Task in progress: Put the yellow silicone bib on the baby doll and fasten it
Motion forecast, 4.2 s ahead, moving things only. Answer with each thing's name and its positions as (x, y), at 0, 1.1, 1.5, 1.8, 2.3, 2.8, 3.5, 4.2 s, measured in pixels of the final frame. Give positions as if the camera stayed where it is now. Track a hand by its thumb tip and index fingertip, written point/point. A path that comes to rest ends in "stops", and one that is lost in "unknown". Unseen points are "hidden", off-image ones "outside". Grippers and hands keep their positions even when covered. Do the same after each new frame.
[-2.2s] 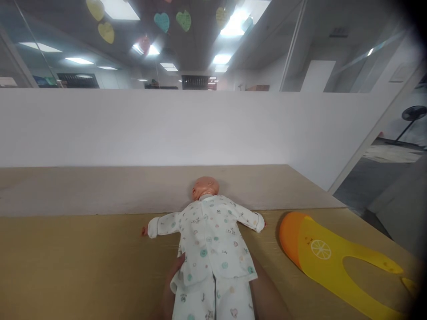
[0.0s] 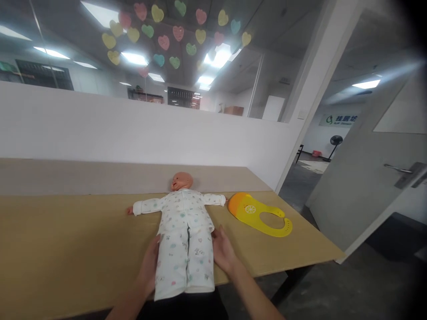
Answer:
yellow silicone bib with orange pocket: (253, 212) (253, 212) (253, 210) (253, 210) (254, 210) (255, 215) (277, 288) (196, 216)
right hand: (218, 223)/(207, 224) (291, 229)/(285, 227) (274, 223)/(272, 221) (271, 217)/(269, 214) (272, 222)/(270, 219) (273, 218)/(268, 214) (299, 220)/(299, 248) (233, 180)/(219, 172)

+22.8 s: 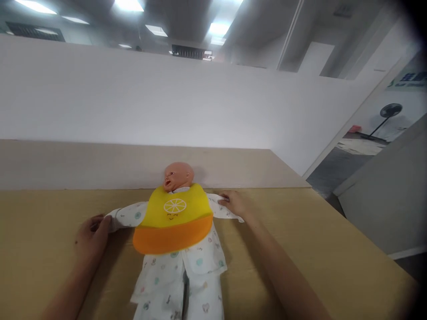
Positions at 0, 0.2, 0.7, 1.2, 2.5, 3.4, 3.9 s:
baby doll in white patterned pajamas: (181, 256) (181, 258) (180, 260) (181, 261) (185, 247) (181, 242) (171, 253)
left hand: (109, 216)/(108, 219) (109, 218)/(108, 220) (109, 218)/(107, 219) (109, 217)/(108, 219) (106, 231)/(102, 225) (138, 230)/(142, 218) unknown
right hand: (220, 201)/(219, 198) (223, 196)/(221, 200) stops

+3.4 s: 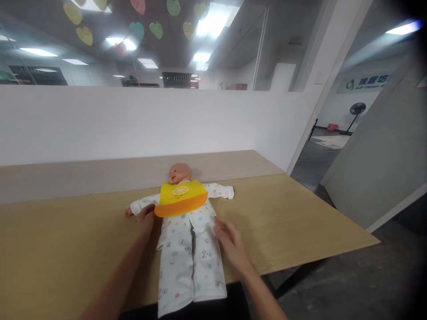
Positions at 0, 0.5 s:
right hand: (213, 233)/(212, 221) (202, 225)/(205, 213)

